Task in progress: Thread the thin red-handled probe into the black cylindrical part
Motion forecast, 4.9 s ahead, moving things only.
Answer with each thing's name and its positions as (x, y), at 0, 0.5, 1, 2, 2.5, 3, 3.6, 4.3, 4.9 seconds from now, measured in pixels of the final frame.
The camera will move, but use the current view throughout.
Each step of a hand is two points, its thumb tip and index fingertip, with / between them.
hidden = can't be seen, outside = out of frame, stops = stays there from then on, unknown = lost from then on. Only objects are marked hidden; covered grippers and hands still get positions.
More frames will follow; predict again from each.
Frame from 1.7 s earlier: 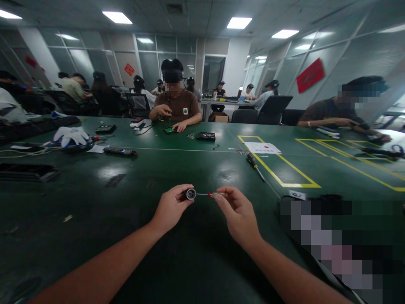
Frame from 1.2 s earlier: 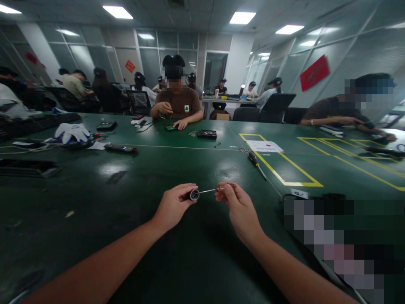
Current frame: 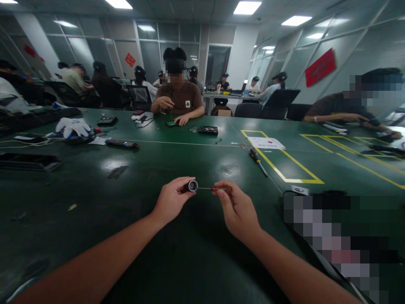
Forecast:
right hand: (219, 190)/(214, 186) (218, 193)/(213, 186) (218, 194)/(213, 187) (219, 194)/(213, 189) (218, 193)/(213, 188) (218, 193)/(214, 187) (218, 193)/(213, 187) (217, 193)/(212, 187) (210, 200)/(207, 193)

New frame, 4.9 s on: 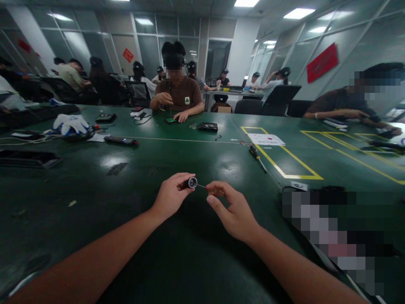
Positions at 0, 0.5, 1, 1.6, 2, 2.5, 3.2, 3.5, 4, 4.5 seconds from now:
thin red-handled probe: (208, 189) (215, 182) (218, 181) (215, 181) (215, 184) (216, 181) (218, 179) (215, 182) (212, 186) (208, 189)
right hand: (210, 195)/(206, 189) (219, 180)/(216, 179) (229, 172)/(225, 175) (221, 178)/(218, 178) (227, 175)/(215, 182) (222, 174)/(217, 177) (227, 172)/(222, 175) (221, 180)/(216, 179) (215, 188)/(210, 185) (211, 194)/(205, 190)

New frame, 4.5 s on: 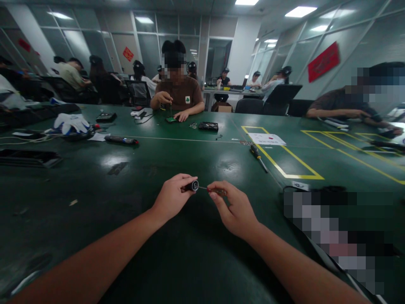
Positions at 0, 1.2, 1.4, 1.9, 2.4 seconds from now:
black cylindrical part with silver rim: (193, 186) (189, 184) (189, 182) (188, 178) (189, 196)
left hand: (193, 191)/(199, 178) (191, 189)/(195, 177) (190, 188)/(193, 175) (190, 183)/(194, 172) (197, 203)/(197, 193)
right hand: (212, 194)/(206, 190) (217, 188)/(212, 184) (217, 187)/(212, 184) stops

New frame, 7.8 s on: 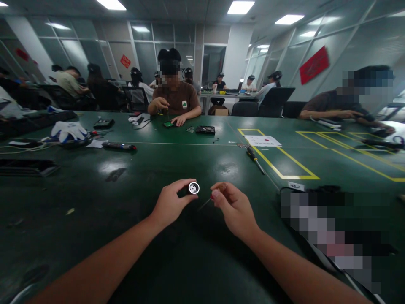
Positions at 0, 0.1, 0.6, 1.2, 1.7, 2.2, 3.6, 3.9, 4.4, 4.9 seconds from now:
thin red-handled probe: (212, 198) (214, 190) (211, 188) stops
right hand: (213, 189)/(210, 192) (220, 186)/(215, 183) (215, 190)/(211, 184) (215, 191)/(212, 184) (214, 191)/(211, 186) stops

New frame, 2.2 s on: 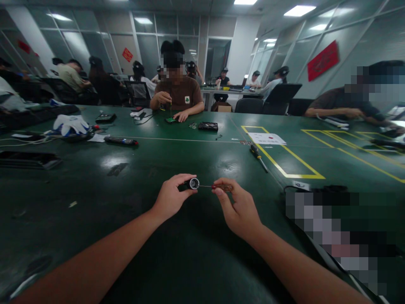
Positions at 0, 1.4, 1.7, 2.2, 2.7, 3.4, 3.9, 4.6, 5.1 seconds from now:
right hand: (218, 189)/(214, 184) (217, 190)/(214, 186) (217, 190)/(213, 184) (218, 190)/(214, 184) (217, 191)/(213, 184) (216, 192)/(213, 185) (216, 193)/(212, 187) (217, 190)/(213, 184) (224, 181)/(217, 181)

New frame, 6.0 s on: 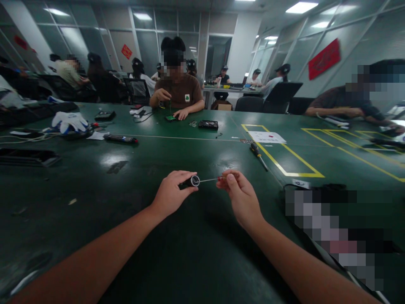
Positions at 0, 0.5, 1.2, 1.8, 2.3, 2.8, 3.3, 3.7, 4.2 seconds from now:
right hand: (228, 173)/(222, 174) (222, 179)/(218, 176) (225, 173)/(221, 175) (225, 174)/(221, 174) (220, 180)/(217, 178) (225, 174)/(219, 175) (229, 171)/(223, 173) (226, 174)/(220, 175) (227, 175)/(221, 175)

